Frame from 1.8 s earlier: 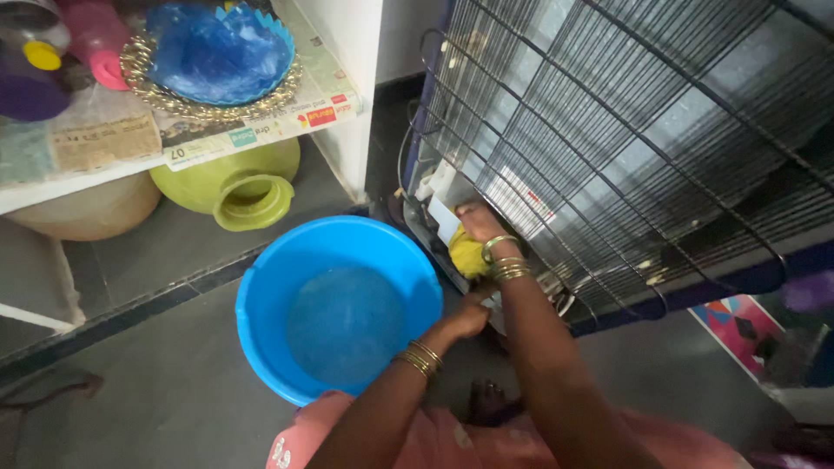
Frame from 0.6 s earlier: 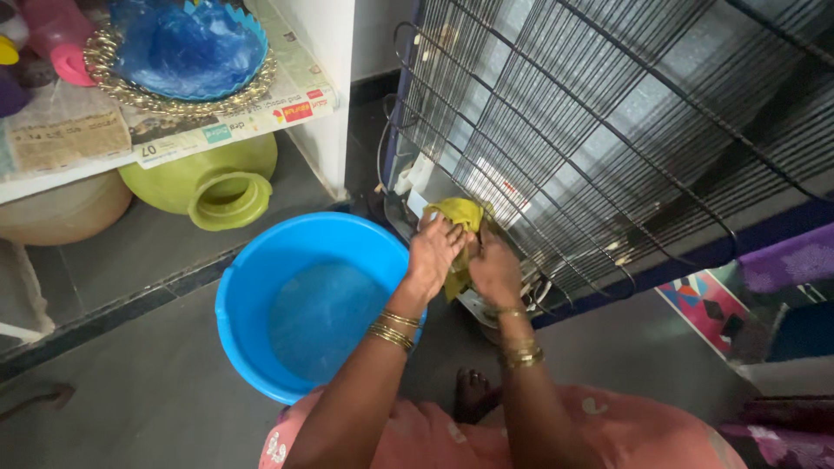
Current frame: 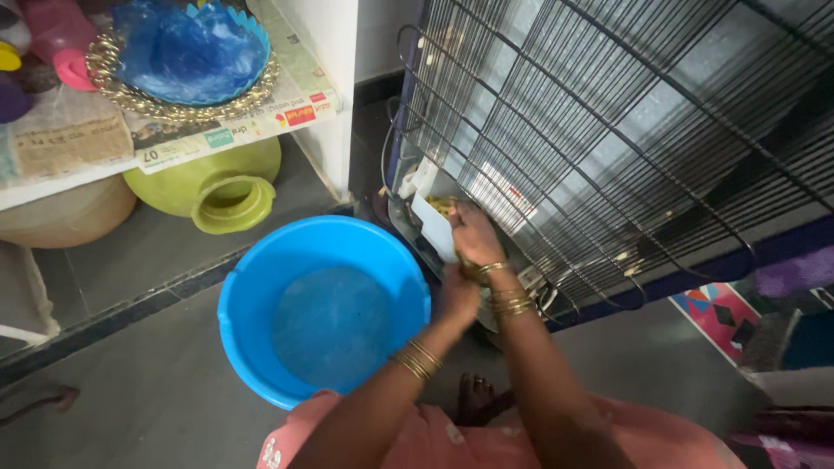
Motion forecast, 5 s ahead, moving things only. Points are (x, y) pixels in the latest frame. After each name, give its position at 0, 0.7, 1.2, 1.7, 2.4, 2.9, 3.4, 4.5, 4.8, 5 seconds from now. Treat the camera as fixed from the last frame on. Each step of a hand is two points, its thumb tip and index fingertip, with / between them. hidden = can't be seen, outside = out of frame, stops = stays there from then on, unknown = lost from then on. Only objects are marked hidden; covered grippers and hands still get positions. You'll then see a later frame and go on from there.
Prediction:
yellow cloth: (447, 208) (456, 249) (475, 223) (467, 218) (475, 222) (463, 216) (485, 236) (488, 249) (485, 241) (481, 234)
left hand: (472, 275)/(466, 269) (472, 275)/(483, 267) (522, 338)/(527, 294) (462, 287)/(460, 277) (483, 293)/(494, 297) (473, 286)/(477, 276) (470, 283)/(482, 285) (479, 291)/(488, 285) (471, 283)/(484, 282) (468, 283)/(481, 285)
right hand: (453, 214)/(455, 206) (399, 180)/(421, 185) (434, 224)/(447, 220) (470, 230)/(480, 248) (476, 239)/(487, 244) (445, 221)/(457, 232) (455, 223)/(464, 211) (449, 223)/(449, 212) (479, 250)/(481, 253) (475, 234)/(477, 246)

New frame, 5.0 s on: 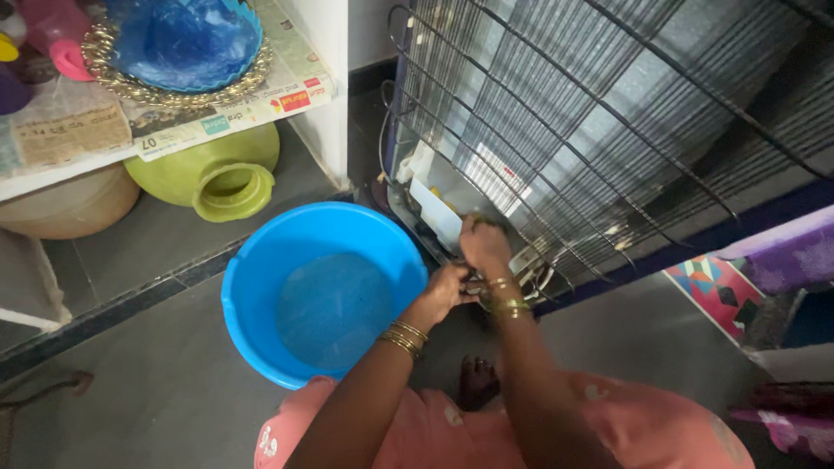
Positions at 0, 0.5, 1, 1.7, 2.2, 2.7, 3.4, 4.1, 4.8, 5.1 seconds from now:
yellow cloth: (474, 219) (480, 227) (485, 227) (475, 212) (467, 210) (465, 222) (393, 252) (364, 271) (336, 267) (352, 269)
left hand: (464, 268)/(477, 269) (448, 248)/(474, 250) (450, 243)/(477, 250) (456, 246)/(481, 254) (451, 243)/(476, 254) (446, 246)/(475, 258) (353, 245)/(365, 247) (314, 265)/(313, 261) (282, 246)/(295, 238) (303, 273)/(316, 273)
right hand: (468, 218)/(471, 231) (485, 260)/(491, 250) (474, 251)/(493, 236) (463, 210)/(460, 207) (471, 214)/(480, 218) (468, 234)/(478, 229) (435, 226)/(416, 215) (404, 270)/(405, 252) (359, 294)/(359, 271) (380, 271)/(376, 238)

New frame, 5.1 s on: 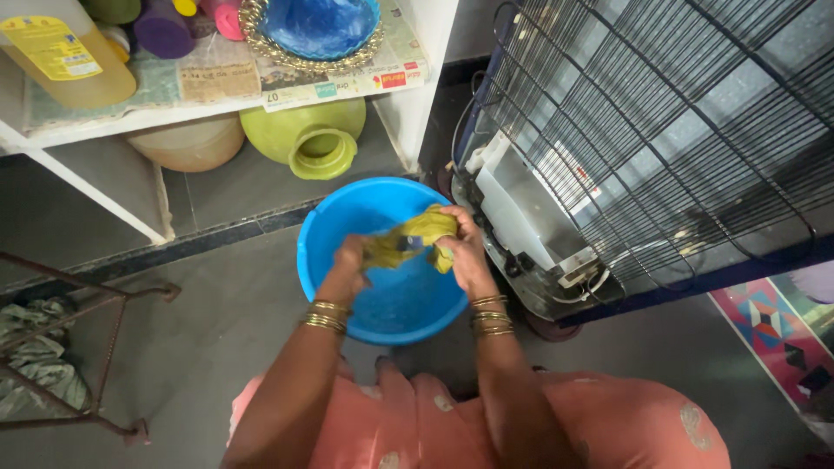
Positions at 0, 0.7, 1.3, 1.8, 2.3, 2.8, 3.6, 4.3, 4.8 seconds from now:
yellow cloth: (410, 240) (407, 257) (408, 270) (414, 272) (409, 269) (424, 272) (402, 276) (406, 276) (414, 229)
left hand: (365, 236)/(376, 238) (386, 223)/(406, 232) (416, 266)/(428, 262) (421, 288)/(406, 281) (411, 284)/(399, 258) (433, 276)/(431, 287) (419, 286)/(393, 259) (410, 291)/(385, 255) (398, 205)/(389, 223)
right hand: (438, 244)/(440, 213) (431, 233)/(420, 224) (450, 243)/(404, 213) (410, 222)/(393, 214) (425, 243)/(420, 244) (464, 241)/(410, 202) (389, 229)/(386, 227) (424, 242)/(422, 251) (438, 228)/(416, 228)

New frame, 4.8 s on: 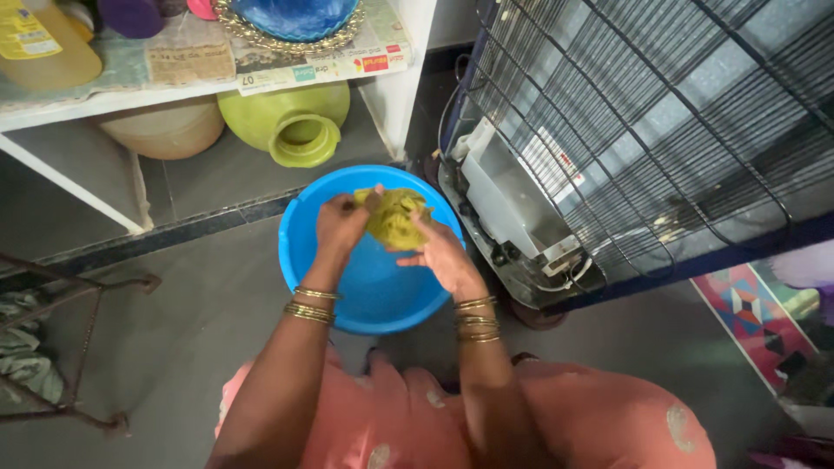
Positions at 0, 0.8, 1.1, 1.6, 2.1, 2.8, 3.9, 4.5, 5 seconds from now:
yellow cloth: (395, 218) (436, 218) (451, 239) (477, 220) (473, 210) (496, 218) (455, 172) (446, 183) (469, 208)
left hand: (378, 193)/(370, 211) (386, 202)/(372, 187) (416, 244)/(415, 237) (471, 244)/(464, 241) (487, 236)/(448, 197) (487, 241)/(483, 213) (439, 143)/(420, 113) (447, 188)/(422, 161) (452, 178)/(469, 182)
right hand: (418, 216)/(397, 216) (499, 229)/(491, 227) (498, 219)/(494, 235) (502, 193)/(504, 184) (479, 165)/(476, 156) (521, 206)/(530, 205) (475, 205)/(500, 173) (462, 198)/(469, 192) (503, 201)/(510, 185)

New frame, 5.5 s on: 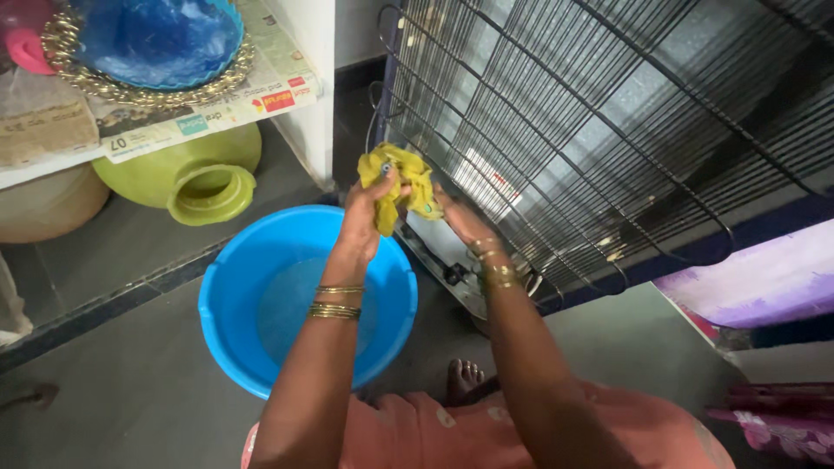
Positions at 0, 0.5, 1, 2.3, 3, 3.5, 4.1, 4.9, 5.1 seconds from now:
yellow cloth: (399, 182) (401, 207) (405, 206) (386, 199) (399, 193) (402, 193) (415, 203) (394, 194) (399, 190)
left hand: (391, 173)/(398, 165) (398, 202)/(396, 190) (407, 204)/(405, 193) (392, 203)/(387, 182) (400, 201)/(389, 184) (401, 196)/(396, 179) (423, 201)/(415, 183) (397, 192)/(387, 169) (397, 187)/(387, 166)
right hand: (438, 193)/(429, 199) (434, 200)/(436, 204) (439, 205)/(442, 218) (410, 187)/(414, 189) (440, 190)/(432, 197) (436, 211)/(448, 217) (443, 219)/(429, 216) (419, 205)/(414, 205) (424, 198)/(431, 210)

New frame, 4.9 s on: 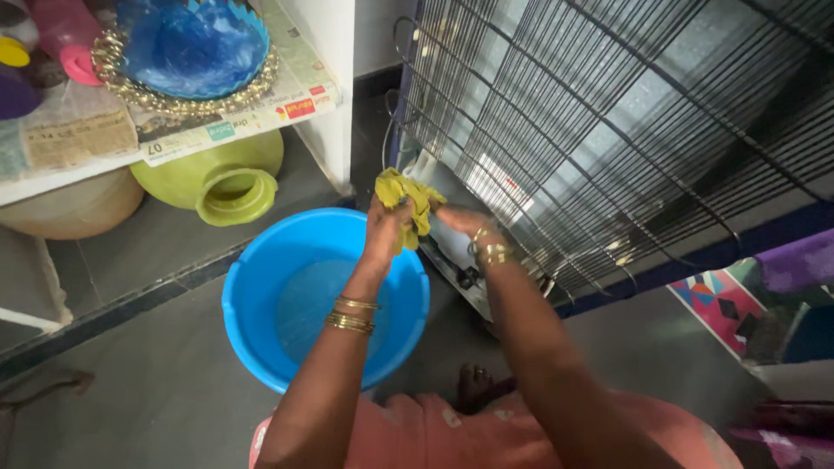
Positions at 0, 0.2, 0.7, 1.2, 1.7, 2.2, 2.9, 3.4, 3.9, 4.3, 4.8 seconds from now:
yellow cloth: (408, 203) (412, 199) (402, 200) (404, 196) (392, 191) (319, 263) (345, 278) (341, 291) (346, 312) (341, 322) (341, 333)
left hand: (409, 201)/(400, 179) (409, 196)/(400, 177) (401, 198)/(395, 181) (411, 207)/(397, 180) (402, 202)/(384, 162) (257, 256)/(265, 242) (358, 326)/(302, 287) (321, 316)/(311, 296) (338, 301)/(357, 301) (340, 300)/(363, 289) (345, 287)/(363, 291)
right hand: (432, 214)/(428, 215) (437, 207)/(444, 219) (431, 192)/(435, 193) (439, 213)/(431, 194) (408, 242)/(432, 200) (392, 248)/(384, 238) (374, 254)/(357, 224) (367, 268)/(366, 229) (370, 255)/(368, 226) (373, 243)/(365, 244) (355, 316)/(338, 273)

